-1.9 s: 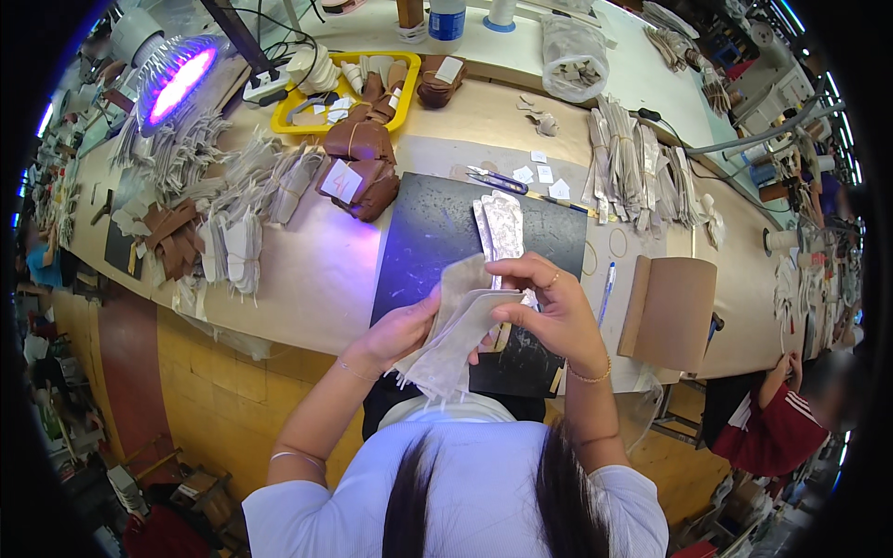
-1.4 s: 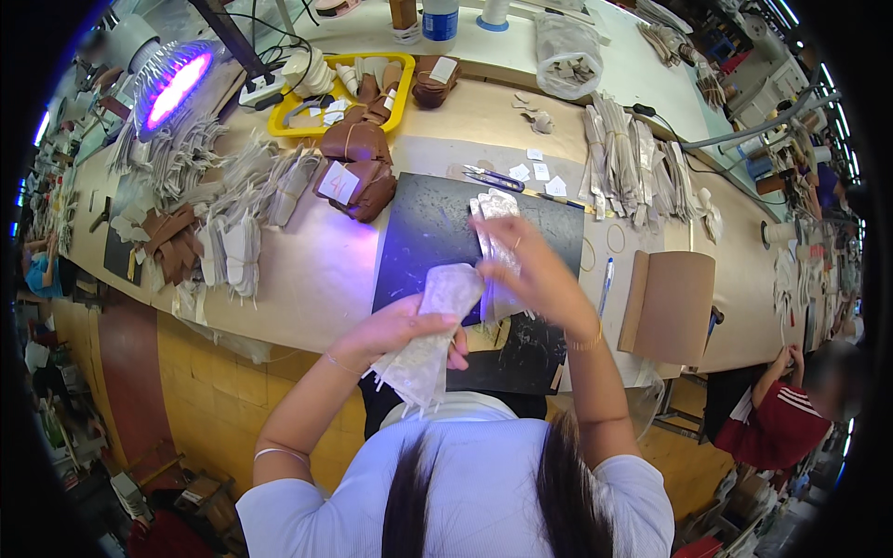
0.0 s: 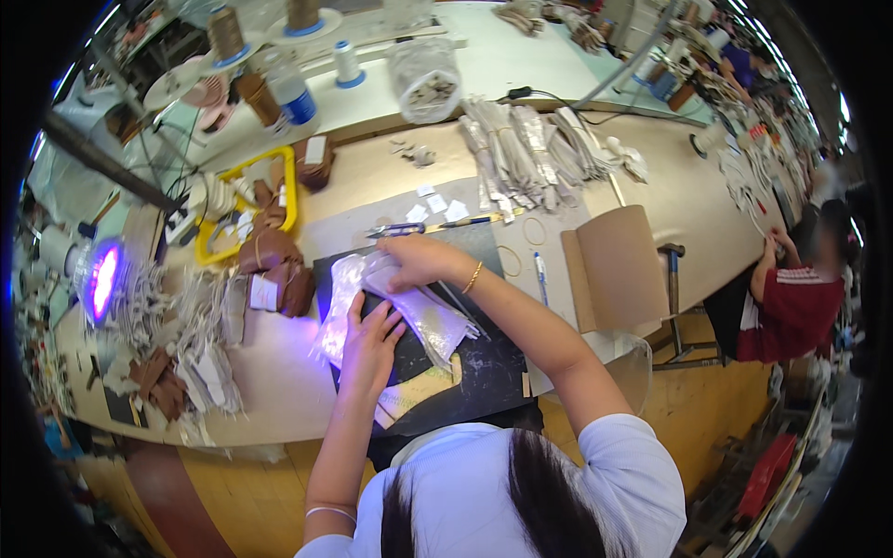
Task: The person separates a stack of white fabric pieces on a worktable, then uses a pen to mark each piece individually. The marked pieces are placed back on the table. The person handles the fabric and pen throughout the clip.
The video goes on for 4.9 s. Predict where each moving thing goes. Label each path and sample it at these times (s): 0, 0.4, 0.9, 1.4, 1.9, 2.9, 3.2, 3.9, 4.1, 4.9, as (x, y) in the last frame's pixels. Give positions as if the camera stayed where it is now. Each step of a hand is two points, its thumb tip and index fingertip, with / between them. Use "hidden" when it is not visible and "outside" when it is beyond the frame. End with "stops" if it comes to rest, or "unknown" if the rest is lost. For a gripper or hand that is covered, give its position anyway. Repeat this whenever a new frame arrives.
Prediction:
stack of white fabric pieces: (426, 310) (421, 313) (402, 325) (409, 374) (406, 380) (395, 403) (380, 406) (360, 358) (333, 330) (372, 313)
yellowish pattern template: (416, 391) (416, 391) (416, 391) (416, 391) (416, 391) (416, 391) (416, 391) (416, 391) (416, 391) (395, 408)
left hand: (376, 306)/(363, 291) (370, 304)/(361, 287) (361, 336)/(397, 273) (401, 366)/(433, 344) (424, 410)/(446, 373) (401, 401)/(448, 372) (374, 386)/(440, 360) (340, 390)/(394, 359) (311, 353)/(360, 356) (378, 330)/(365, 296)
right hand: (390, 292)/(381, 255) (388, 290)/(378, 254) (375, 312)/(346, 242) (411, 356)/(358, 290) (432, 378)/(388, 305) (430, 387)/(425, 361) (434, 419)/(428, 401) (381, 328)/(375, 296) (344, 289)/(352, 263) (453, 396)/(449, 381)

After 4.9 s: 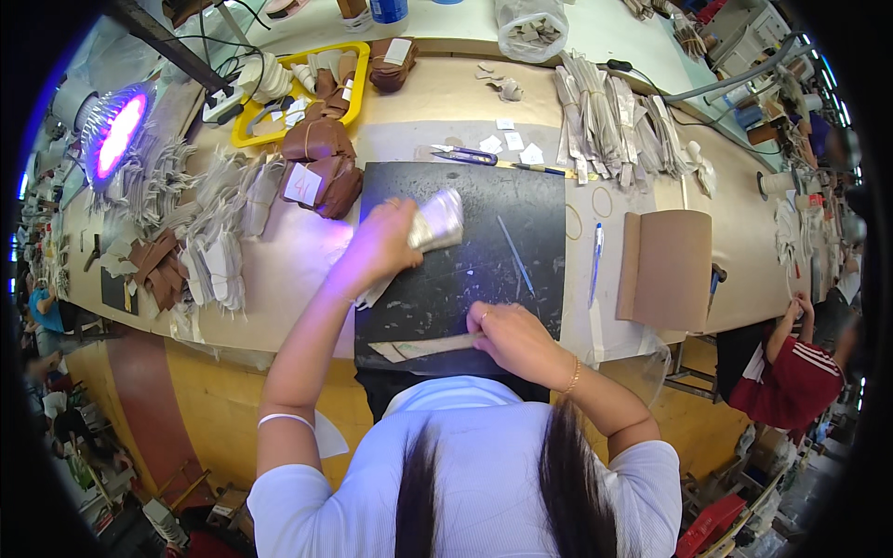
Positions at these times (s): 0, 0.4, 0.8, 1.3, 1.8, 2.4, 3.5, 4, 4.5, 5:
stack of white fabric pieces: (419, 234) (425, 292) stops
yellowish pattern template: (426, 346) (398, 330) (418, 296) (417, 292) (419, 293) (424, 293) (321, 280) (283, 279) (264, 295) (338, 315)
thin blue marking pen: (516, 257) (516, 257) (516, 257) (508, 248) (552, 250) (451, 307) (419, 292) (386, 231) (273, 286) (434, 288)
single white fabric piece: hidden hidden hidden hidden hidden hidden (403, 295) (386, 257) (388, 320) (410, 304)
left hand: (413, 256)/(408, 216) (394, 277)/(380, 239) (431, 318)/(422, 296) (427, 313)/(425, 291) (429, 311)/(428, 293) (436, 312)/(438, 293) (330, 293)/(316, 270) (291, 300)/(275, 278) (277, 309)/(246, 274) (342, 331)/(321, 289)
right hand: (475, 345)/(477, 328) (454, 317)/(454, 304) (494, 241)/(505, 227) (514, 263)/(523, 263) (534, 240)/(535, 244) (459, 294)/(466, 288) (439, 309)/(444, 296) (414, 222)/(417, 215) (397, 298)/(395, 279) (473, 281)/(458, 274)

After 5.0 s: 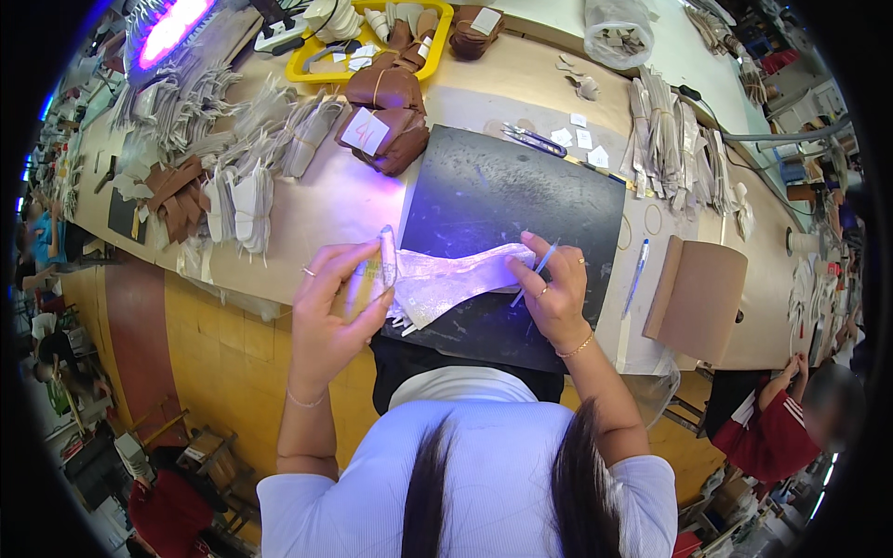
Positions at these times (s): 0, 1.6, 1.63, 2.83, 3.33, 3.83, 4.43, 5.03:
yellowish pattern template: (374, 276) (467, 273) (467, 271) (398, 244) (296, 221) (471, 271) stops
thin blue marking pen: (536, 272) (585, 259) (589, 261) (535, 259) (530, 195) (598, 247) (580, 281) (542, 310)
single white fabric piece: (449, 279) (448, 193) (448, 193) (448, 193) hidden hidden hidden hidden
single white fabric piece: hidden hidden hidden (463, 275) (441, 203) (448, 193) stops
left hand: (384, 296)/(372, 245) (485, 298)/(489, 278) (484, 296)/(489, 277) (417, 265)/(412, 237) (314, 246)/(295, 218) (486, 298)/(490, 279) (490, 292)/(498, 275) (494, 292)/(500, 276)
right hand: (523, 270)/(512, 259) (570, 226)/(574, 202) (570, 228)/(574, 203) (512, 269)/(519, 248) (495, 200)/(503, 189) (580, 211)/(576, 185) (557, 261)/(553, 254) (521, 285)/(527, 281)

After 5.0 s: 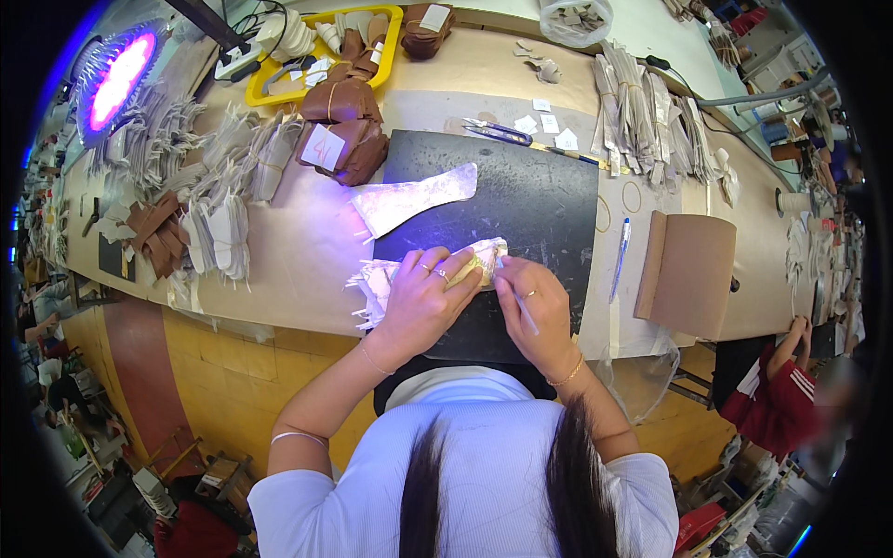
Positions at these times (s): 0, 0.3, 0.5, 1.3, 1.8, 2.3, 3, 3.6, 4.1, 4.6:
yellowish pattern template: (449, 269) (439, 264) (381, 250) (274, 242) (421, 329) (417, 310) (445, 268) (448, 267) (400, 252) (334, 244)
thin blue marking pen: (522, 304) (543, 270) (519, 270) (474, 189) (457, 204) (480, 172) (568, 245) (524, 285) (511, 259) (494, 282)
single white fabric piece: hidden hidden (439, 276) (403, 209) (360, 228) (408, 199) stops
single white fabric piece: hidden hidden hidden hidden hidden hidden hidden hidden (445, 276) (427, 278)
left hand: (473, 291)/(476, 274) (455, 282)/(455, 263) (407, 269)/(402, 249) (296, 263)/(279, 240) (439, 349)/(442, 325) (437, 331)/(437, 306) (468, 290)/(469, 272) (468, 289)/(472, 270) (425, 273)/(421, 251) (344, 266)/(331, 242)
right hand: (497, 282)/(503, 277) (506, 276)/(512, 253) (492, 278)/(497, 241) (439, 198)/(447, 185) (387, 202)/(394, 182) (457, 173)/(464, 153) (545, 219)/(542, 199) (492, 266)/(500, 262) (496, 266)/(496, 239) (479, 290)/(482, 283)

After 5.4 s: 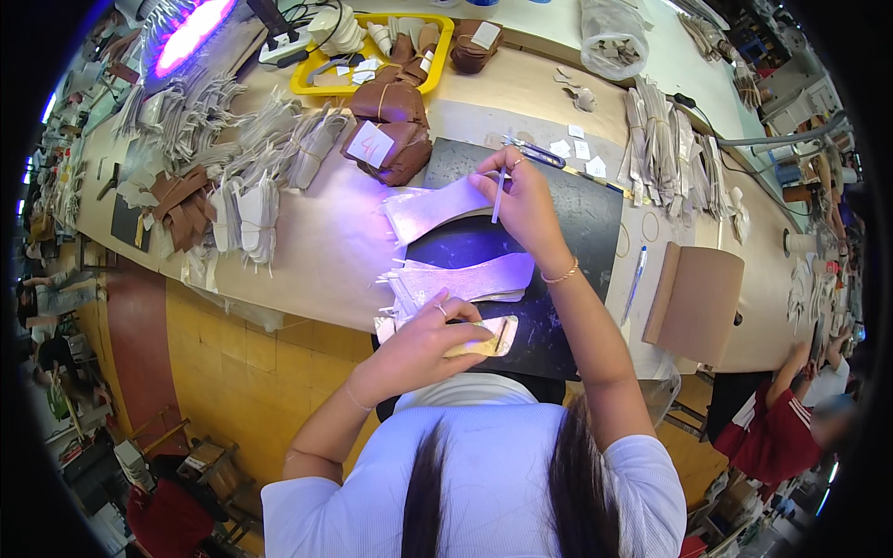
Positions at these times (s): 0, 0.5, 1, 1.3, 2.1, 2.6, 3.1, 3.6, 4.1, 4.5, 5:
yellowish pattern template: (458, 336) (475, 273) (474, 272) (475, 273) (438, 255) (500, 351) (484, 356) (450, 411) (468, 333) (475, 272) (472, 270)
thin blue marking pen: (500, 188) (575, 218) (587, 278) (560, 281) (544, 266) (533, 262) (531, 266) (481, 295) (488, 181) (559, 213) (587, 279)
single white fabric piece: hidden hidden hidden hidden (477, 280) (456, 284) (454, 284) (443, 291) (430, 208) (440, 205) (440, 205)
left hand: (473, 360)/(485, 338) (493, 297)/(498, 278) (497, 295)/(502, 277) (499, 294)/(504, 277) (461, 281)/(459, 259) (517, 376)/(526, 357) (500, 382)/(509, 363) (443, 430)/(462, 410) (485, 355)/(489, 333) (496, 296)/(499, 274) (497, 293)/(500, 274)
right hand: (467, 187)/(476, 173) (545, 213)/(558, 191) (564, 244)/(563, 225) (538, 266)/(535, 267) (524, 268)/(534, 247) (525, 269)/(520, 251) (522, 275)/(523, 265) (473, 315)/(458, 308) (467, 185)/(463, 172) (535, 209)/(541, 190) (552, 251)/(548, 237)

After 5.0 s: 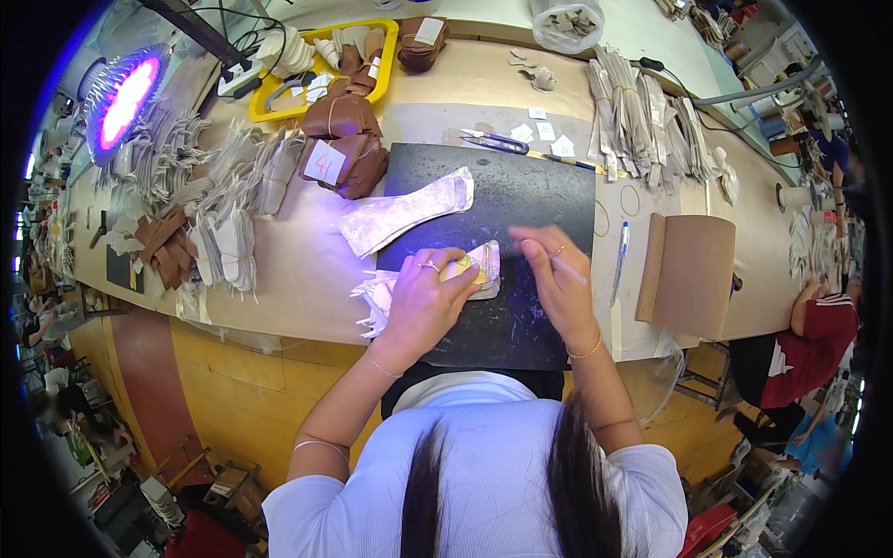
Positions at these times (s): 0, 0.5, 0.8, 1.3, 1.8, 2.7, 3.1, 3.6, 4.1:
yellowish pattern template: (446, 271) (448, 272) (449, 272) (302, 265) (355, 272) (442, 278) (443, 278) (380, 262) (341, 260)
thin blue marking pen: (564, 266) (527, 277) (537, 271) (477, 284) (473, 181) (544, 266) (513, 291) (515, 267) (504, 306)
single white fabric piece: hidden hidden hidden (407, 309) (402, 207) stops
left hand: (475, 290)/(475, 271) (478, 289)/(479, 272) (471, 290)/(470, 271) (318, 281)/(302, 259) (373, 293)/(361, 270) (467, 298)/(473, 280) (467, 296)/(473, 278) (408, 280)/(402, 258) (369, 274)/(357, 253)
right hand: (523, 241)/(517, 228) (497, 261)/(504, 262) (504, 271)/(502, 256) (463, 293)/(459, 285) (451, 182)/(455, 170) (517, 251)/(511, 243) (484, 276)/(496, 277) (496, 272)/(504, 245) (474, 310)/(471, 306)

